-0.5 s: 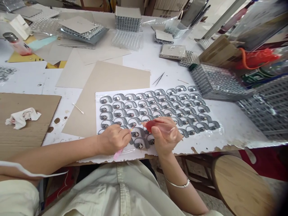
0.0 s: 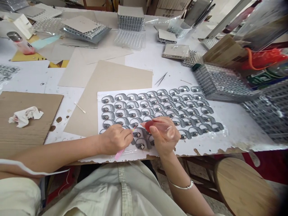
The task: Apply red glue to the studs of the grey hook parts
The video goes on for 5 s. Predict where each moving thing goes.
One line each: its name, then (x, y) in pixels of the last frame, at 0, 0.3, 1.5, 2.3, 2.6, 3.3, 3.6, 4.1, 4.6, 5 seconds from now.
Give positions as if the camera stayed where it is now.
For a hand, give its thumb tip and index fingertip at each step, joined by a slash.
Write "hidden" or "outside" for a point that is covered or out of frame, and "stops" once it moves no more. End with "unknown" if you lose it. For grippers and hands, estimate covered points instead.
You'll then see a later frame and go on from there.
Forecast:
red glue squeeze bottle: (158, 127) (157, 127) (159, 132) (159, 133) (159, 133) (158, 134) (158, 134) (158, 134) (156, 134) (191, 127)
pink-handled pick tool: (126, 144) (125, 144) (125, 144) (123, 140) (123, 138) (122, 135) stops
left hand: (131, 134)/(126, 139) (131, 135)/(125, 140) (130, 135)/(127, 139) (129, 134)/(128, 135) stops
right hand: (151, 124)/(154, 122) (149, 124)/(153, 122) (150, 127)/(154, 125) (149, 129)/(153, 125) (149, 129)/(153, 126) (148, 130)/(151, 127) (148, 130)/(151, 126) (149, 131)/(153, 126) (147, 131)/(150, 126) (199, 129)/(190, 113)

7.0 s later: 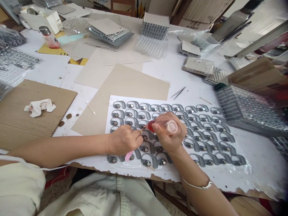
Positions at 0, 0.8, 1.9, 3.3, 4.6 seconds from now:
red glue squeeze bottle: (162, 126) (164, 126) (167, 126) (168, 129) (166, 130)
pink-handled pick tool: (134, 146) (134, 145) (133, 145) (131, 142) (129, 128)
left hand: (138, 138)/(135, 140) (138, 138)/(136, 140) (135, 136)/(135, 140) (137, 135)/(135, 137) (138, 129)/(137, 130)
right hand: (152, 122)/(157, 126) (155, 121)/(158, 125) (158, 120)/(161, 125) (157, 123)/(161, 126) (156, 125)/(160, 129)

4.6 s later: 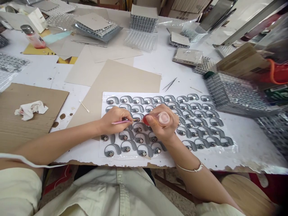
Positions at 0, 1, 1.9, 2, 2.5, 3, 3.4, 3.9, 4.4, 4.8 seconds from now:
red glue squeeze bottle: (157, 119) (157, 120) (158, 119) (157, 119) (156, 119) (188, 108) (218, 102) (227, 80) (161, 103) (156, 104)
pink-handled pick tool: (123, 122) (123, 121) (123, 121) (123, 121) (123, 121) (123, 120) (118, 110) (127, 113) (128, 125) (129, 127)
left hand: (132, 122)/(131, 123) (131, 122)/(131, 123) (131, 121)/(131, 123) (131, 122)/(131, 123) (131, 122)/(131, 123) (131, 121)/(131, 123) (131, 115)/(129, 114) (134, 108)/(135, 110) (132, 116)/(133, 119) (133, 119)/(131, 121)
right hand: (147, 115)/(151, 119) (147, 116)/(150, 119) (148, 116)/(151, 119) (147, 116)/(151, 118) (146, 116)/(150, 118) (202, 102)/(185, 108) (248, 95)/(213, 103) (223, 75)/(215, 75) (152, 101)/(155, 101) (148, 102)/(151, 103)

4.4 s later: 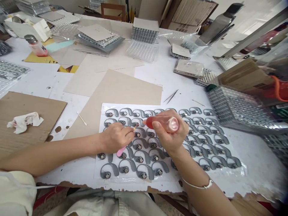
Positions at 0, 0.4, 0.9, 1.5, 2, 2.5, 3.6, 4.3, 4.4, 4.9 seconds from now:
red glue squeeze bottle: (162, 123) (157, 123) (152, 124) (152, 124) (153, 123) (153, 123) (158, 123) (156, 124) (156, 124) (156, 127)
left hand: (131, 133)/(132, 136) (132, 135)/(130, 138) (132, 137)/(130, 139) (132, 137)/(130, 140) (132, 136)/(131, 138) (131, 135)/(129, 138) (130, 134)/(128, 139) (132, 134)/(127, 139) (132, 134)/(128, 138) (130, 133)/(126, 136)
right hand: (153, 120)/(155, 120) (148, 120)/(151, 121) (143, 121)/(148, 122) (143, 121)/(147, 123) (145, 120)/(147, 123) (146, 119)/(148, 122) (151, 120)/(153, 122) (148, 120)/(152, 121) (148, 121)/(152, 122) (147, 123)/(152, 124)

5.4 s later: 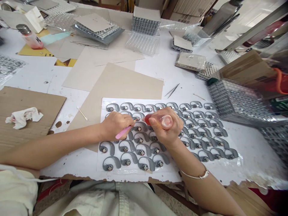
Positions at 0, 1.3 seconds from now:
pink-handled pick tool: (126, 130) (121, 118)
left hand: (129, 125)/(133, 126) (131, 120)/(131, 121)

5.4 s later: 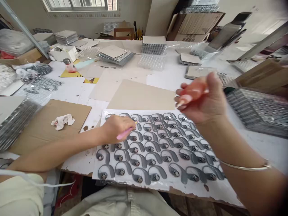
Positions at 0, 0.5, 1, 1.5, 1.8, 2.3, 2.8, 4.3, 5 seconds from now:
red glue squeeze bottle: (194, 91) (147, 101) (143, 110) (142, 111) (142, 110) (142, 111) (142, 110) (144, 110) (156, 111)
left hand: (133, 133)/(135, 130) (131, 127)/(131, 133) (130, 129)/(130, 130) (131, 129)/(130, 130) (131, 129)/(130, 130) (130, 129)/(129, 130) (131, 129)/(130, 130) (129, 128)/(130, 130) (127, 128)/(127, 130)
right hand: (213, 72)/(190, 84) (139, 100)/(143, 104) (133, 110)/(138, 111) (133, 110)/(137, 112) (133, 109)/(136, 112) (133, 110)/(137, 112) (134, 109)/(137, 111) (135, 110)/(139, 112) (147, 111)/(152, 103)

